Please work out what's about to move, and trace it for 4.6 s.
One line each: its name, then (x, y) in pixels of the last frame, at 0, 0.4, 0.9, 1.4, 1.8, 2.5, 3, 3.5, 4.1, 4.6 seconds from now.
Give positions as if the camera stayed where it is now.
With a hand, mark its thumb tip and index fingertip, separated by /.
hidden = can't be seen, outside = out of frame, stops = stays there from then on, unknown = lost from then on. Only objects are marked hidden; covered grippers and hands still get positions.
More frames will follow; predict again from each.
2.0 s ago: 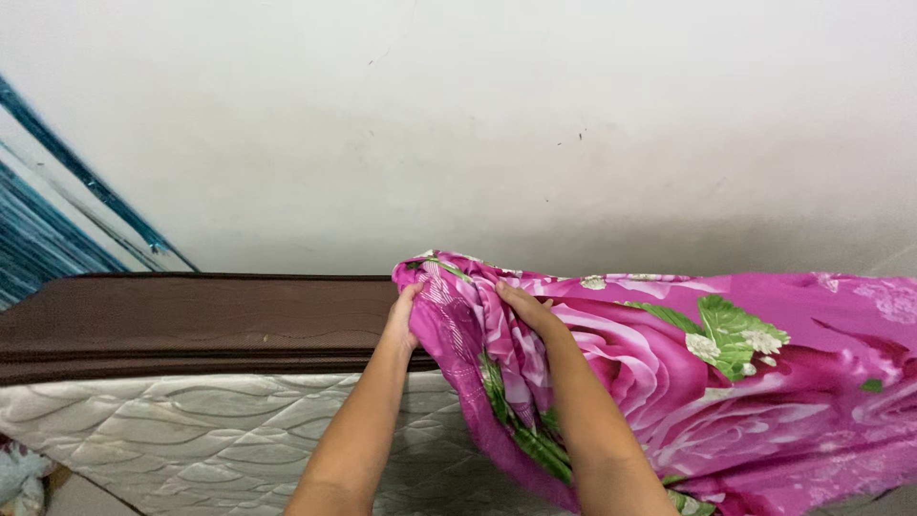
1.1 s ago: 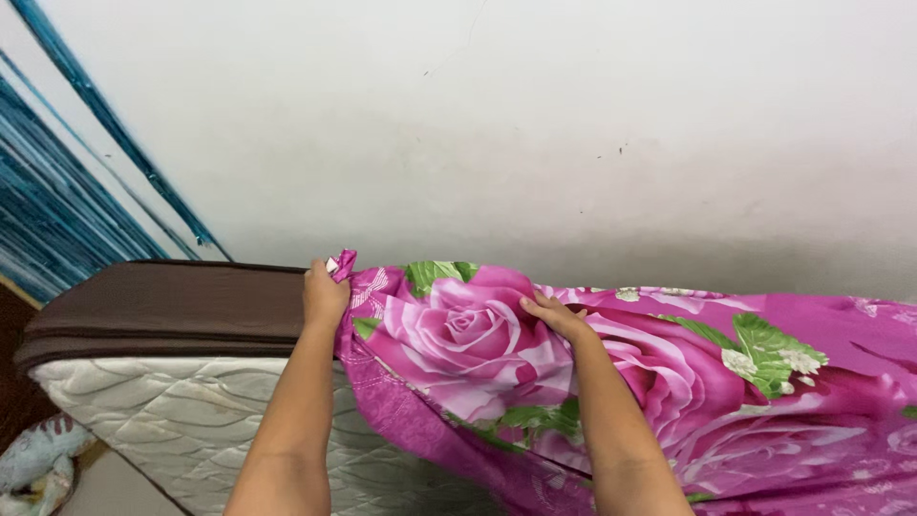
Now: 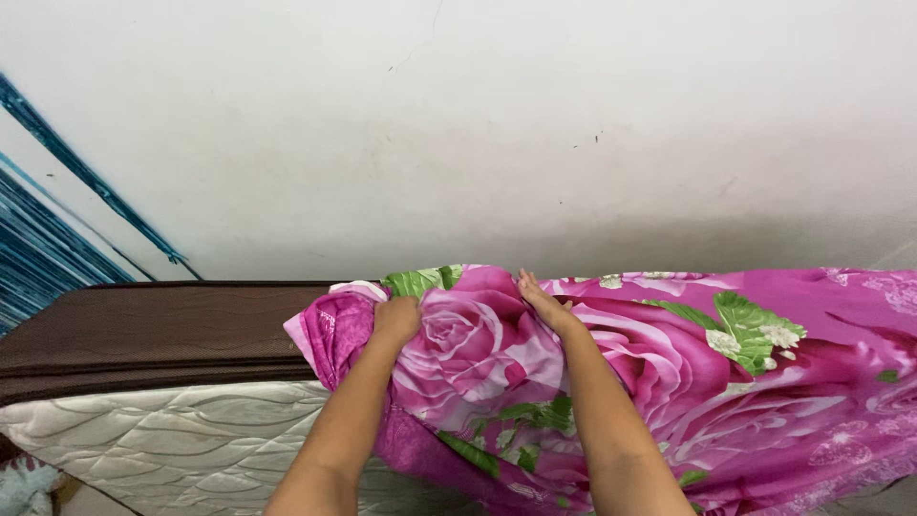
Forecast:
left hand: (416, 309)/(413, 311) (350, 310)/(349, 312) (322, 310)/(319, 310) (395, 290)/(390, 281) (467, 285)/(453, 274) (451, 260)/(454, 251) (454, 252)/(454, 253) (506, 297)/(513, 279) (481, 341)/(490, 316) (468, 336)/(464, 331)
right hand: (519, 284)/(523, 271) (525, 277)/(524, 267) (517, 282)/(518, 270) (511, 303)/(551, 270) (530, 304)/(579, 287) (535, 304)/(572, 278) (528, 315)/(562, 286) (521, 321)/(552, 288) (505, 334)/(538, 305) (504, 333)/(535, 304)

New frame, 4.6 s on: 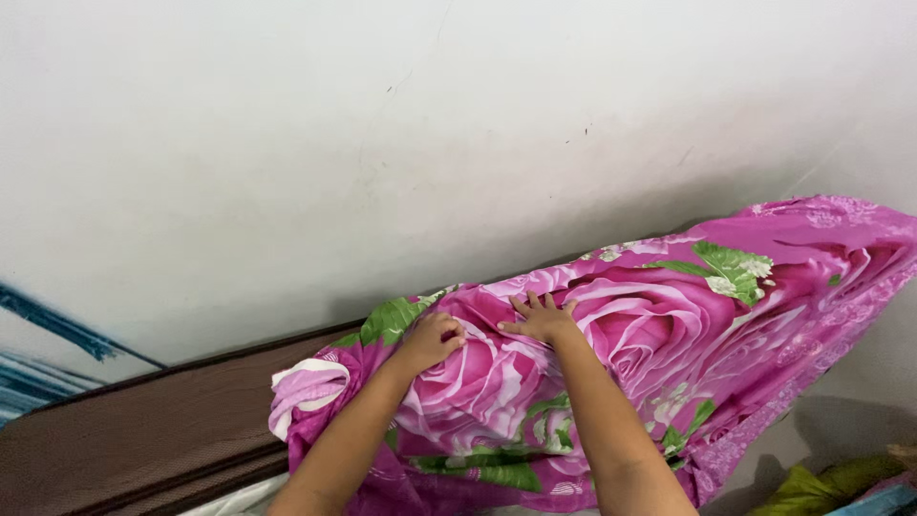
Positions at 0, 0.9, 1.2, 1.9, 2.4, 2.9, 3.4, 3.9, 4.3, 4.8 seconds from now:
pink floral fitted sheet: (609, 341) (604, 341) (589, 339) (564, 356) (572, 355) (560, 346) stops
left hand: (465, 343)/(458, 339) (460, 336)/(462, 338) (439, 343)/(440, 339) (400, 354)/(378, 324) (402, 323)/(408, 316) (320, 287)/(310, 276) (357, 312)/(356, 308) (372, 385)/(385, 359) (354, 364)/(357, 356) (345, 366)/(352, 359)
right hand: (498, 330)/(513, 296) (496, 345)/(510, 299) (478, 343)/(506, 299) (428, 336)/(450, 310) (439, 323)/(450, 311) (419, 332)/(443, 304) (419, 333)/(440, 305) (417, 337)/(437, 315) (408, 342)/(436, 314) (394, 365)/(438, 319)

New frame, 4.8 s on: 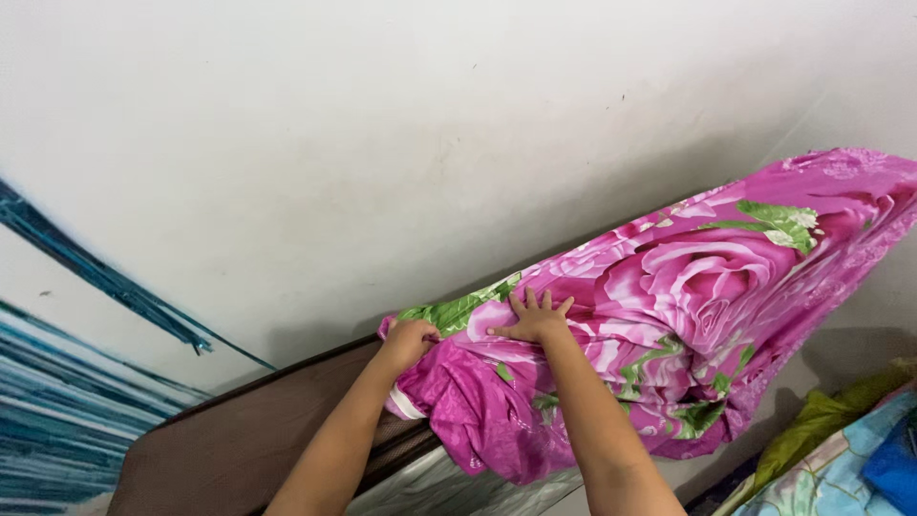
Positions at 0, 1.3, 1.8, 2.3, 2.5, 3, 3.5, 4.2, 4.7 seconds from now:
pink floral fitted sheet: (638, 304) (641, 312) (623, 323) (613, 325) (604, 328) (602, 331) (600, 326) (602, 347) (574, 338)
left hand: (433, 347)/(438, 341) (439, 345)/(442, 342) (441, 356)/(438, 354) (438, 403)/(437, 352) (417, 396)/(431, 345) (399, 362)/(404, 355) (399, 352)/(395, 352) (395, 351)/(406, 339) (359, 345)/(366, 352)
right hand: (488, 337)/(512, 294) (483, 336)/(497, 323) (446, 405)/(461, 363) (466, 365)/(478, 361) (457, 364)/(461, 348) (381, 390)/(410, 372) (462, 394)/(470, 380) (387, 429)/(412, 401) (381, 431)/(397, 404)

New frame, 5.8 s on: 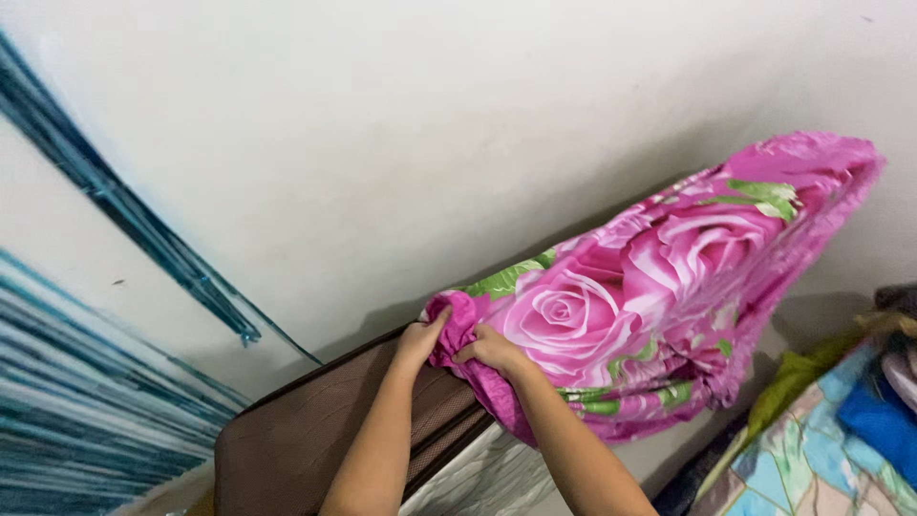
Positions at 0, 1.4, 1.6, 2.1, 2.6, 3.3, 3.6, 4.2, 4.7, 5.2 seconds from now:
pink floral fitted sheet: (638, 294) (601, 301) (596, 298) (588, 301) (577, 305) (552, 314) (535, 320) (503, 324) (491, 327) (494, 332)
left hand: (448, 311)/(441, 328) (317, 321)/(318, 315) (299, 322)/(300, 322) (304, 330)/(282, 356) (267, 363)/(275, 359) (204, 383)/(209, 381) (171, 409)/(177, 407) (129, 436)/(118, 443) (134, 433)/(116, 446) (141, 454)/(134, 461)
right hand: (458, 360)/(456, 345) (369, 392)/(369, 383) (360, 388)/(352, 377) (336, 405)/(313, 375) (336, 356)/(319, 354) (334, 372)/(304, 345) (285, 411)/(269, 366) (236, 444)/(222, 386) (220, 404)/(216, 396) (235, 382)/(227, 381)

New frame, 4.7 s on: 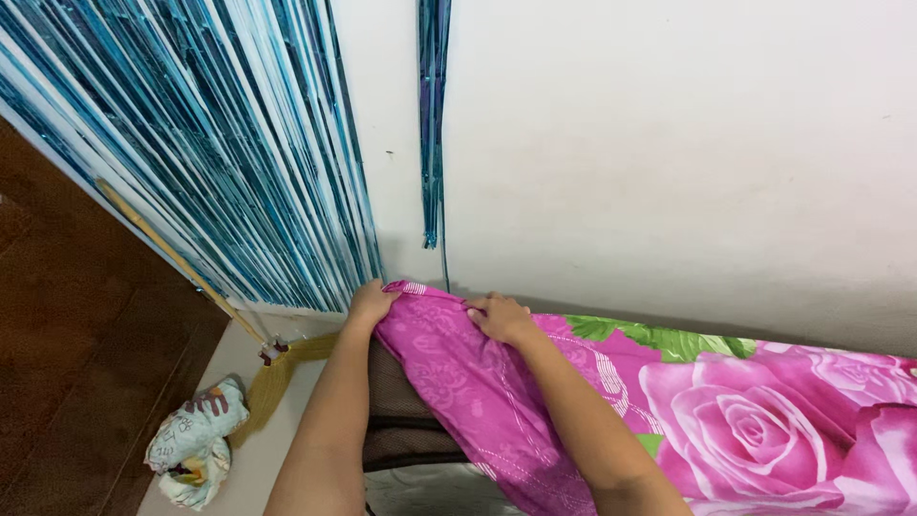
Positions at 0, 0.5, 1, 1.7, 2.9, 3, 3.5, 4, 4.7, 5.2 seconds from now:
pink floral fitted sheet: (745, 427) (741, 433) (742, 427) (765, 451) outside outside outside outside outside (647, 498)
left hand: (399, 291)/(384, 291) (391, 306)/(383, 307) (381, 311)/(389, 314) (356, 327)/(355, 323) (373, 320)/(386, 318) (381, 319)/(392, 319) (401, 327)/(412, 320) (413, 333)/(420, 319) (398, 327)/(411, 319) (406, 330)/(415, 324)
right hand: (470, 315)/(466, 306) (482, 304)/(474, 298) (433, 321)/(430, 292) (446, 353)/(458, 317) (459, 371)/(493, 335) (467, 365)/(505, 334) (469, 383)/(502, 348) (474, 383)/(496, 360) (465, 398)/(480, 407) (409, 439)/(430, 424)

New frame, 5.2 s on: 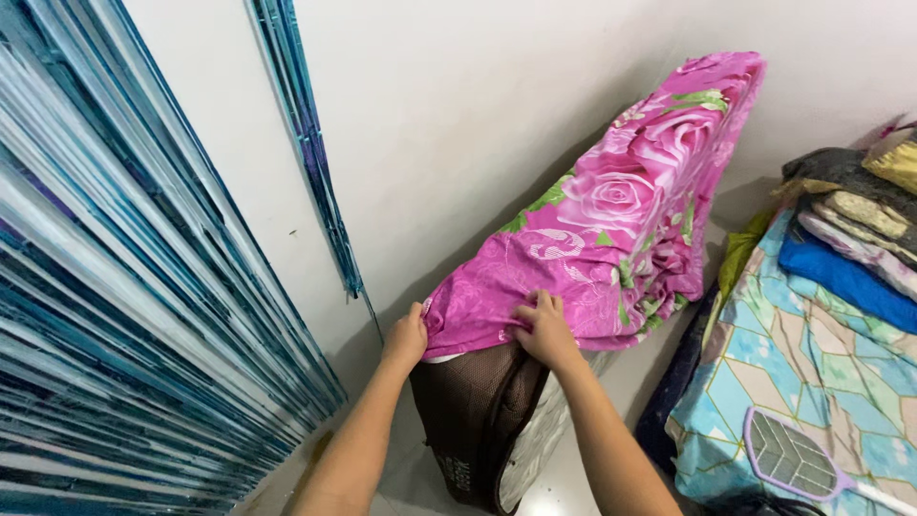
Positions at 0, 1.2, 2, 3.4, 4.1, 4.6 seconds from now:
pink floral fitted sheet: (616, 215) (596, 231) (564, 237) (559, 237) (558, 244) (560, 248)
left hand: (421, 318)/(420, 311) (425, 341)/(441, 319) (412, 374)/(410, 361) (413, 382)/(411, 362) (434, 370)/(420, 331) (438, 371)/(425, 331)
right hand: (512, 333)/(513, 312) (511, 352)/(518, 329) (519, 368)/(515, 360) (480, 400)/(473, 383) (487, 452)/(486, 456) (496, 367)/(507, 356)

